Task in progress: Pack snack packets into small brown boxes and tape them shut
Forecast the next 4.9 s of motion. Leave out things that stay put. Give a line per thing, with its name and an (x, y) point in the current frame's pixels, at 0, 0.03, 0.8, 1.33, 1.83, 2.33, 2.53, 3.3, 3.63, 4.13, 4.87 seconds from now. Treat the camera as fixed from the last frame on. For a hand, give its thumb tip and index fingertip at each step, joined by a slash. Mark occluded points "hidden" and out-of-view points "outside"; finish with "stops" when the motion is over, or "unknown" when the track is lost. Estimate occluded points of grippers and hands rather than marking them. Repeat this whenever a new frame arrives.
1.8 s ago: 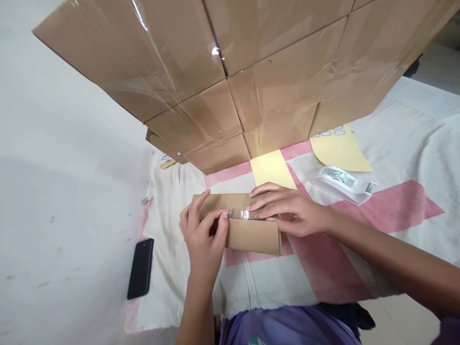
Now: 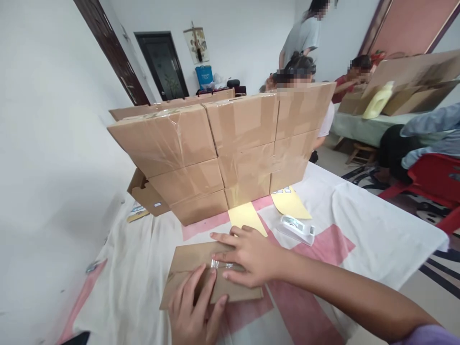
small white label sticker: hidden hidden hidden hidden hidden hidden (258, 268) (261, 263) (292, 201) stops
left hand: (216, 292)/(214, 274) (216, 292)/(214, 274) (216, 287)/(218, 277) (217, 293)/(216, 275) (220, 293)/(218, 274) (218, 300)/(219, 276) (216, 304)/(216, 277) (212, 312)/(213, 279) (214, 313)/(211, 282) (218, 306)/(214, 279) (215, 305)/(213, 285)
right hand: (223, 280)/(212, 258) (223, 282)/(213, 258) (221, 276)/(212, 264) (224, 272)/(212, 259) (221, 269)/(214, 261) (266, 224)/(247, 225) (260, 245)/(256, 252) (267, 261)/(267, 263) (293, 201)/(297, 205) (289, 202)/(296, 201) (259, 316)/(247, 254)

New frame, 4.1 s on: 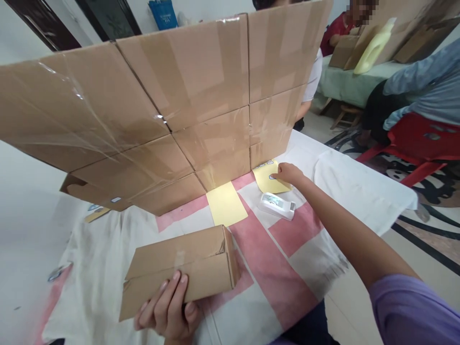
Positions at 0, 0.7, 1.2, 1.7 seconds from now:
small brown cardboard box: (180, 268) (184, 273) (339, 159) (307, 131)
left hand: (189, 303)/(183, 278) (186, 302)/(181, 286) (207, 273)/(212, 273) (193, 268)/(202, 262)
right hand: (272, 177)/(279, 175) (231, 308)/(215, 251) (346, 172)/(375, 153) (303, 124)/(321, 109)

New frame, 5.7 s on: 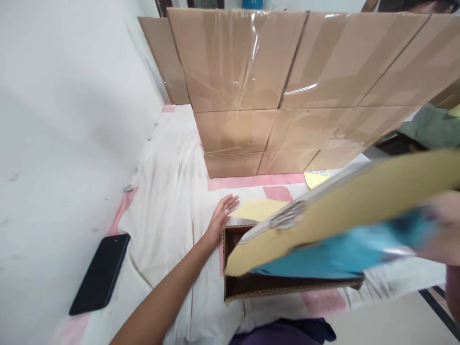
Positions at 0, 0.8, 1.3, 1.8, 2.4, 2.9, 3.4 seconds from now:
yellow notepad: hidden (362, 172) (296, 191) (291, 193) (286, 195) (284, 192) (282, 190)

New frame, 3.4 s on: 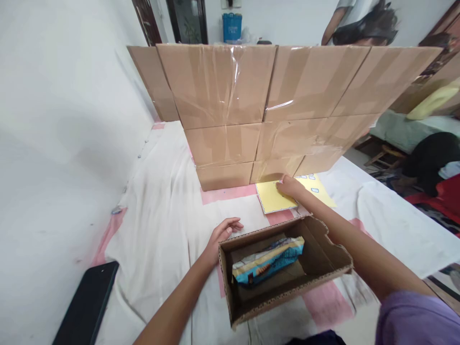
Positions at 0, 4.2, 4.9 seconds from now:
left hand: (231, 227)/(238, 221) (200, 302)/(207, 308) (226, 305)/(237, 301)

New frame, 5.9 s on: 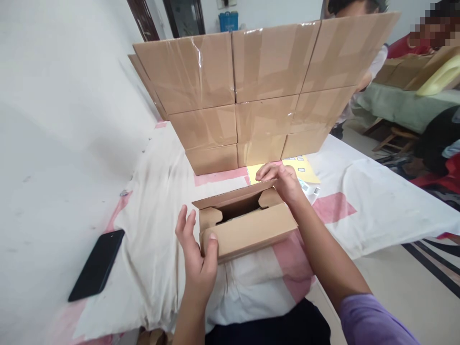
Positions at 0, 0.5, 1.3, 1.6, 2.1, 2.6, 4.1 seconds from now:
small brown cardboard box: (244, 222) (245, 220) (238, 196) stops
left hand: (212, 233)/(193, 210) (252, 241)/(247, 209) (241, 210)/(244, 187) (240, 210)/(243, 187) (246, 212)/(245, 188) stops
right hand: (276, 167)/(264, 184) (289, 190)/(278, 189) (303, 187)/(313, 190) (302, 190)/(311, 191) (299, 185)/(310, 186) (304, 186)/(320, 189) (316, 188)/(324, 195)

